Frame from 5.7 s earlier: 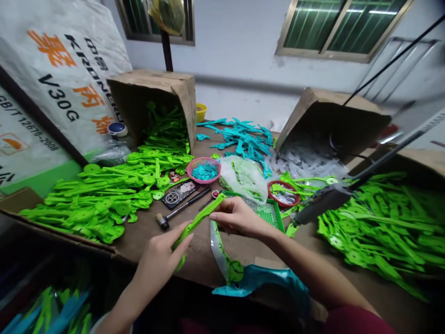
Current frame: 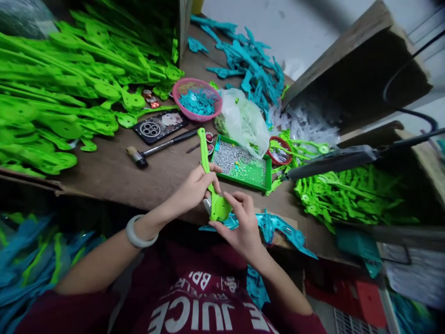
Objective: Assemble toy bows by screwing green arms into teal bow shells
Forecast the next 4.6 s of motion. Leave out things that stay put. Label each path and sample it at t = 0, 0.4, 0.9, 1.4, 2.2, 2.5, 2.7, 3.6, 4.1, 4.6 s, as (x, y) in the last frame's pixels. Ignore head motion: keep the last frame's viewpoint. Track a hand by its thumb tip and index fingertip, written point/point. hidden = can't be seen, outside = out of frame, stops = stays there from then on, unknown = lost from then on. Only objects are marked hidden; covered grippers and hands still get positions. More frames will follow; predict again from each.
green bow arm cover: (211, 184) (216, 182) (243, 178) (246, 181) (210, 193) (212, 191) (211, 189) (209, 192) (207, 197) (209, 194)
left hand: (215, 176)/(221, 176) (221, 173)/(227, 173) (220, 190)/(219, 183) (215, 200)/(215, 195) (202, 214)/(211, 212) (204, 218)/(213, 212) (205, 218)/(216, 214) (207, 230)/(206, 229) (205, 235)/(210, 232) (215, 228)/(219, 217)
right hand: (212, 220)/(222, 193) (214, 215)/(221, 192) (271, 192)/(240, 191) (265, 203)/(243, 193) (213, 224)/(215, 204) (213, 224)/(216, 204) (214, 224)/(217, 205) (219, 229)/(220, 207) (221, 231)/(219, 216) (242, 199)/(236, 219)

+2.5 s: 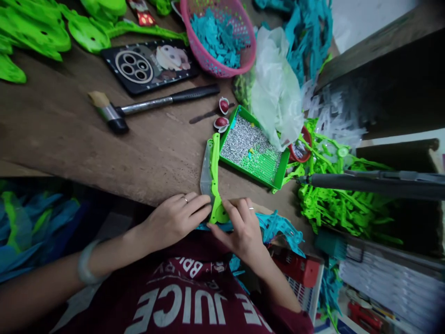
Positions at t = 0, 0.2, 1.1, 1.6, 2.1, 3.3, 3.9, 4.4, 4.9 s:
green bow arm cover: (216, 183) (215, 182) (214, 186) (209, 191) (213, 189) (208, 199) (227, 180) (227, 180) (212, 198)
grey electric screwdriver: (375, 184) (375, 184) (375, 184) (375, 184) (375, 184) (375, 184) (410, 157) (349, 154) (342, 148)
left hand: (202, 215)/(212, 209) (203, 218)/(217, 214) (204, 232)/(202, 229) (200, 239)/(207, 234) (213, 229)/(220, 216) (207, 247)/(219, 228) (284, 213)/(282, 188) (261, 176)/(258, 160) (213, 235)/(220, 227)
right hand: (211, 223)/(218, 201) (212, 223)/(219, 202) (217, 229)/(223, 205) (218, 230)/(219, 213) (259, 209)/(242, 227) (307, 190)/(265, 195) (369, 161)/(357, 146) (326, 148)/(325, 133) (314, 143)/(317, 140)

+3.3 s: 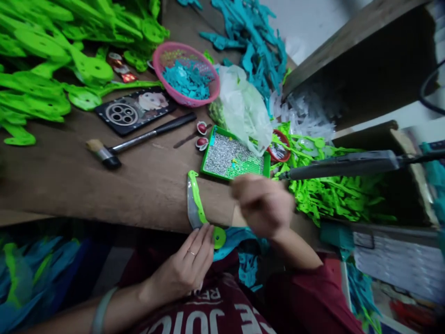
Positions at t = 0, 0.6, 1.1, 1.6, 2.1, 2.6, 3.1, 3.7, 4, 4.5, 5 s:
green bow arm cover: (200, 212) (211, 191) (211, 191) (204, 210) (209, 212) (209, 211) (209, 209) (203, 208) (205, 210) (202, 200) (201, 198)
teal bow shell assembly: (243, 238) (243, 238) (243, 238) (267, 218) (269, 224) (251, 231) (255, 229) (265, 218) (266, 218) (227, 246) (226, 243)
grey electric screwdriver: (344, 165) (349, 144) (310, 149) (305, 145) (300, 145) (275, 164) (257, 162) (302, 152) (320, 156) (280, 218) (274, 215)
left hand: (206, 258)/(215, 238) (268, 210)/(264, 189) (243, 182)/(239, 168) (210, 245)/(216, 237) (222, 247)/(227, 239) (224, 249)/(228, 238) (221, 248)/(227, 238) (213, 237)/(220, 235) (213, 241)/(222, 234) stops
right hand: (258, 187)/(239, 198) (319, 153)/(310, 142) (289, 148)/(287, 136) (280, 146)/(283, 142) (279, 143)/(279, 140) (222, 173)/(226, 151) (211, 171)/(215, 148) (277, 149)/(278, 146) (288, 152)/(292, 146) (218, 216)/(223, 194) (207, 226)/(214, 201)

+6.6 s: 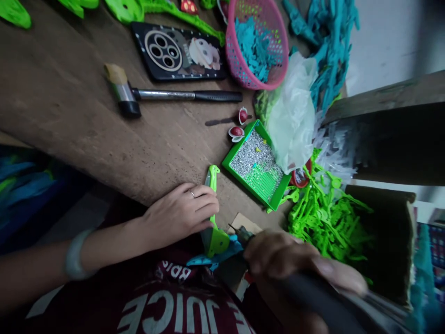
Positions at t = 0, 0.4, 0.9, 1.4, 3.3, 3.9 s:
green bow arm cover: (214, 221) (215, 215) (214, 208) (213, 210) (216, 200) (196, 190)
teal bow shell assembly: (233, 247) (220, 259) (221, 258) (266, 244) (269, 258) (244, 243)
grey electric screwdriver: (327, 302) (318, 284) (358, 236) (378, 212) outside (352, 282)
left hand: (214, 220)/(217, 211) (212, 219)/(216, 210) (213, 218)/(216, 211) (209, 281)/(219, 262) (214, 244)/(229, 242) (186, 254)/(221, 234)
right hand: outside/(323, 279) (256, 270)/(272, 233) unknown

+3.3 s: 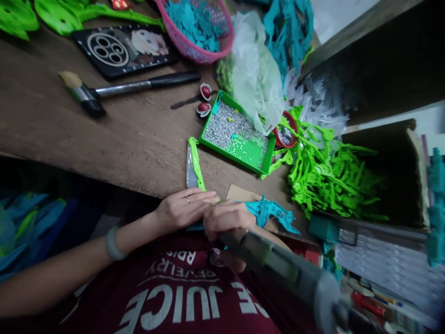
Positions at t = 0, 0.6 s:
green bow arm cover: (199, 174) (159, 154)
teal bow shell assembly: (259, 211) (234, 204)
grey electric screwdriver: (282, 272) (358, 219)
left hand: (207, 213)/(220, 207) (181, 223)/(204, 195)
right hand: (215, 240)/(208, 226) (337, 209)/(343, 209)

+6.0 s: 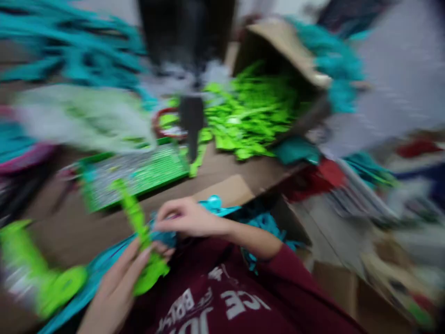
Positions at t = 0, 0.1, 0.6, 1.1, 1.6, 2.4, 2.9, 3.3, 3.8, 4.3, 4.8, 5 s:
green bow arm half: (140, 234) (145, 230) (131, 238) (141, 277) (146, 278) (143, 285) (148, 232) (110, 200) (105, 207) (114, 210) (112, 209) (120, 214)
left hand: (167, 234)/(173, 221) (149, 252)/(160, 242) (147, 253)/(157, 235) (161, 269)/(162, 285) (165, 268)/(154, 295) (168, 257)/(159, 283) (155, 235)/(157, 259) (72, 244)/(89, 212) (113, 233)/(128, 220) (119, 234)/(125, 204) (125, 233)/(127, 203) (121, 238)/(138, 204)
right hand: (145, 239)/(151, 239) (145, 229)/(153, 230) (127, 245)/(148, 243) (148, 263)/(156, 262) (153, 261)/(156, 259) (159, 253)/(162, 254) (154, 215)/(153, 212) (118, 214)/(126, 215) (137, 237)/(100, 237) (117, 222)/(113, 225) (116, 194)/(123, 201) (124, 193)/(135, 201)

